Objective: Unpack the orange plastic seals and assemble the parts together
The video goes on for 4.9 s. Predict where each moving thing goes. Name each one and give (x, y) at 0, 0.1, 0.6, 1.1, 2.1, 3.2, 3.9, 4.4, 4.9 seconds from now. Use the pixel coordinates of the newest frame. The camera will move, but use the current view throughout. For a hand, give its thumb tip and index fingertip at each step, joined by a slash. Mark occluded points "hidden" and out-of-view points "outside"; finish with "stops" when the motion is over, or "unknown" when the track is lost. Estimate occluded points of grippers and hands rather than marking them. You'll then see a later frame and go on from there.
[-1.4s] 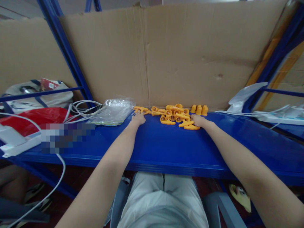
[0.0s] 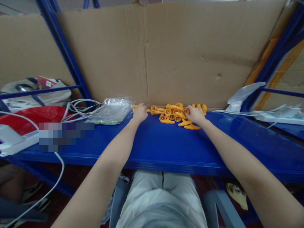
orange plastic socket cap: (187, 111) (187, 111) (188, 106) (191, 99) (176, 105) (175, 108) (177, 107) (174, 105) (173, 108)
orange plastic T-handle: hidden hidden hidden (185, 107) (166, 107) (168, 108) stops
orange seal with T-handle and cap: hidden hidden (181, 111) (182, 110) (168, 128) stops
left hand: (144, 111)/(149, 109) (146, 109)/(151, 107) (150, 107)/(155, 104) (153, 106)/(159, 100) (165, 108)/(167, 108) (165, 109)/(168, 108) (164, 108)/(169, 108) (164, 107)/(168, 106) (164, 110)/(168, 109)
right hand: (185, 112)/(185, 111) (186, 112)/(185, 111) (186, 106)/(187, 105) (191, 95)/(193, 95) (174, 96)/(180, 106) (171, 110)/(175, 113) (171, 112)/(170, 111) (173, 107)/(170, 104) (173, 111)/(171, 108)

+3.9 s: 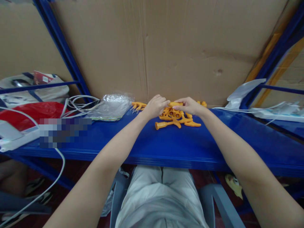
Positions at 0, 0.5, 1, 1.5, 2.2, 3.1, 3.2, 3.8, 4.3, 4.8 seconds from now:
orange plastic socket cap: (176, 104) (173, 102) (172, 105) (172, 105) (171, 106) (172, 107) stops
left hand: (163, 104)/(168, 105) (164, 104)/(167, 103) (164, 107)/(167, 106) (164, 107)/(167, 107) (165, 107)/(167, 110) (165, 111)/(165, 113) stops
right hand: (170, 108)/(170, 108) (173, 104)/(170, 100) (172, 108)/(171, 105) (172, 106)/(169, 105) (174, 106)/(169, 105) (172, 110)/(171, 108) stops

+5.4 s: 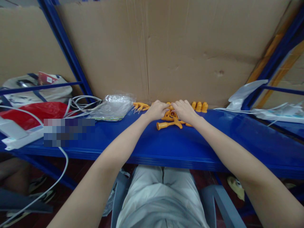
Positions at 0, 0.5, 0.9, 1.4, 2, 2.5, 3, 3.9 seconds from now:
orange plastic socket cap: (171, 108) (171, 107) (177, 105) (202, 112) (204, 112) (202, 112) (199, 109) (199, 109)
orange plastic T-handle: hidden (164, 110) (162, 111) (157, 113) (158, 112) (158, 112) (153, 107) (145, 100)
left hand: (166, 109)/(167, 112) (171, 111)/(162, 113) (166, 112)/(163, 116) (158, 113)/(156, 116) (158, 113)/(158, 116) (159, 113)/(158, 116) (156, 110)/(157, 111) (146, 108)/(148, 102)
right hand: (174, 108)/(171, 107) (172, 109)/(169, 108) (178, 106)/(175, 106) (199, 108)/(202, 107) (204, 113)/(206, 112) (199, 114)/(199, 115) (194, 113)/(191, 112) (193, 114)/(191, 112)

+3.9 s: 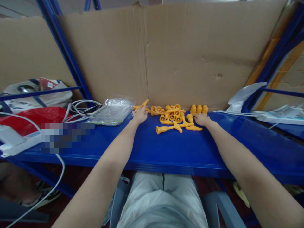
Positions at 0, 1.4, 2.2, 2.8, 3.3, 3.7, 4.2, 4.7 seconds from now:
orange plastic socket cap: (190, 118) (191, 117) (201, 99) (175, 109) (174, 113) (172, 112) stops
orange plastic T-handle: (194, 128) (197, 129) (186, 111) (166, 111) (167, 116) stops
left hand: (146, 112)/(148, 106) (148, 116)/(146, 113) (161, 107)/(163, 103) (166, 112)/(170, 111) (168, 116)/(169, 117) (167, 115)/(166, 116) (167, 116)/(165, 118) (167, 115)/(167, 115)
right hand: (193, 117)/(191, 115) (187, 117)/(188, 118) (197, 94)/(199, 96) (171, 108)/(172, 111) (173, 116)/(171, 113) (172, 113)/(171, 111) (173, 114)/(171, 113) (175, 111)/(171, 110)

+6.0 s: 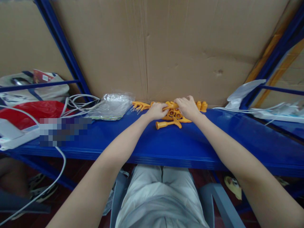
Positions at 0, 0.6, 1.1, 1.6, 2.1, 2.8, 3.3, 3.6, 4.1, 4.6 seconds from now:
orange plastic socket cap: (175, 105) (176, 104) (201, 100) (205, 113) (197, 113) (194, 109) stops
orange plastic T-handle: (166, 108) (166, 111) (156, 109) (152, 104) (153, 105) (152, 102) (151, 99) (152, 96) (146, 99) (144, 104)
left hand: (167, 110)/(167, 111) (169, 107)/(166, 112) (158, 106)/(158, 109) (149, 106)/(152, 106) (150, 106)/(155, 105) (151, 105)/(155, 105) (150, 105)/(153, 103) (150, 105)/(153, 100) (148, 111)/(148, 103) (149, 112)/(147, 107)
right hand: (180, 105)/(174, 103) (181, 103)/(174, 101) (198, 103)/(200, 100) (202, 113)/(203, 114) (195, 113)/(196, 115) (191, 111)/(193, 107) (191, 112)/(188, 108) (191, 113)/(190, 112) stops

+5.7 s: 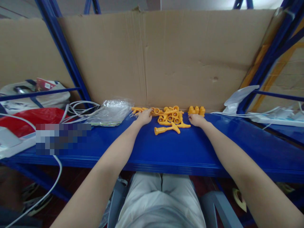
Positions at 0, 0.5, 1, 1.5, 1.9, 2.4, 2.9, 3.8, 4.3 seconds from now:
orange seal with T-handle and cap: (154, 112) (154, 112) (158, 112) (157, 113) (155, 114) (157, 111) (158, 109) (167, 109) (168, 112)
left hand: (150, 115)/(153, 110) (152, 112)/(153, 111) (158, 111)/(159, 109) (156, 116)/(159, 112) (152, 119)/(154, 116) (153, 114)/(155, 110) (163, 113)/(171, 107) (160, 112)/(163, 113) (164, 114)/(165, 114)
right hand: (190, 118)/(188, 118) (189, 118)/(188, 118) (188, 116)/(186, 117) (185, 117)/(183, 117) (186, 117)/(183, 118) (184, 112)/(182, 113) (169, 109)/(167, 108) (171, 113)/(171, 109) (170, 114)/(170, 112)

